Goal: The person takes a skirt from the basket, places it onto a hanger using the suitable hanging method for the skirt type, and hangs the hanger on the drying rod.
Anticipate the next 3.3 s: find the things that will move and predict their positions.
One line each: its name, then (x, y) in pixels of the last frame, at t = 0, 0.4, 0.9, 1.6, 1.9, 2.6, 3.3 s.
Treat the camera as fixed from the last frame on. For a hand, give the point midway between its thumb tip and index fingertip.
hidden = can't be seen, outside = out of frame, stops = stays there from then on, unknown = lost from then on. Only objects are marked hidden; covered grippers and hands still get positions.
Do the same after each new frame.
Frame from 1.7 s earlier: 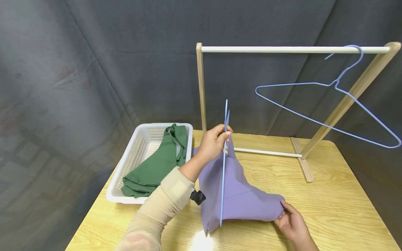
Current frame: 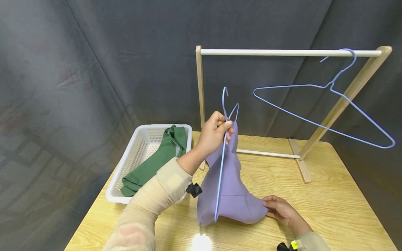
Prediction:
blue wire hanger: (224, 146) (224, 143) (223, 138) (219, 128) (219, 127) (215, 118) (213, 108)
purple skirt: (227, 187) (225, 184) (224, 180) (220, 173) (219, 172) (215, 166) (213, 159)
left hand: (232, 122) (233, 119) (233, 115) (227, 107) (226, 103) (222, 94) (220, 84)
right hand: (265, 204) (266, 200) (269, 196) (287, 181) (287, 175) (283, 170) (276, 170)

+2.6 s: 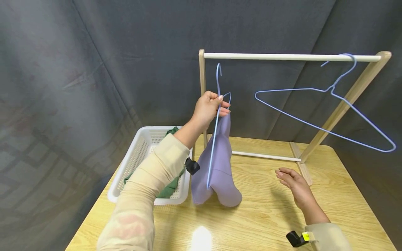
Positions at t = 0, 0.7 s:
blue wire hanger: (217, 120) (216, 110)
left hand: (224, 96) (222, 87)

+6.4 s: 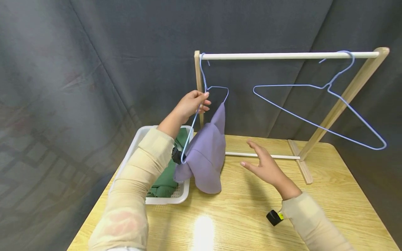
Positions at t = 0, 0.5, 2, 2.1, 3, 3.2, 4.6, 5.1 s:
green skirt: (165, 178) (165, 178) (165, 178) (165, 178) (165, 178) (165, 178) hidden (159, 171)
left hand: (209, 94) (203, 110) (171, 148) (169, 151) (155, 164) (151, 165) unknown
right hand: (248, 153) (247, 155) (242, 164) (240, 166) (234, 174) (233, 175) (224, 184) unknown

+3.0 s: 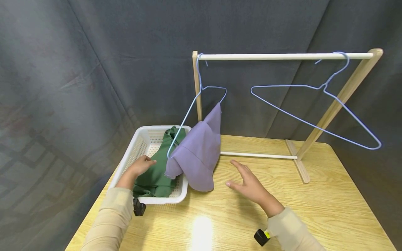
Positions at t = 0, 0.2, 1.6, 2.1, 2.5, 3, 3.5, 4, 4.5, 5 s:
right hand: (231, 173) (230, 175) (222, 183) unknown

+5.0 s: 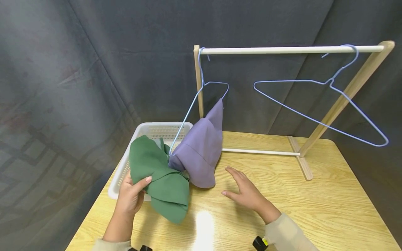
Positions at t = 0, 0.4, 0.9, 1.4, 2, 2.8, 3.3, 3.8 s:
green skirt: (160, 178) (164, 179) (169, 183) (177, 188) (191, 193) (196, 196) (201, 198) (205, 203)
left hand: (148, 172) (154, 178) (162, 189) (179, 202) (202, 205) (207, 191) (189, 185) (178, 181)
right hand: (227, 181) (229, 180) (231, 180) (230, 182) (229, 186) (230, 195) (234, 194) (239, 195)

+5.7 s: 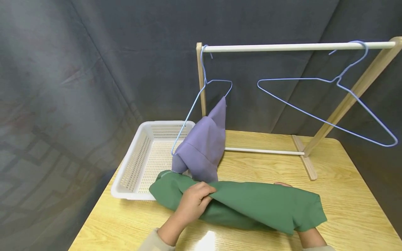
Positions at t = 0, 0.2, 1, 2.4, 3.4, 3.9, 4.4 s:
green skirt: (239, 202) (243, 203) (241, 209) (241, 206) (245, 208) (247, 204) (251, 198)
left hand: (216, 196) (223, 199) (220, 193) (230, 219) (241, 193) (238, 179) (224, 163)

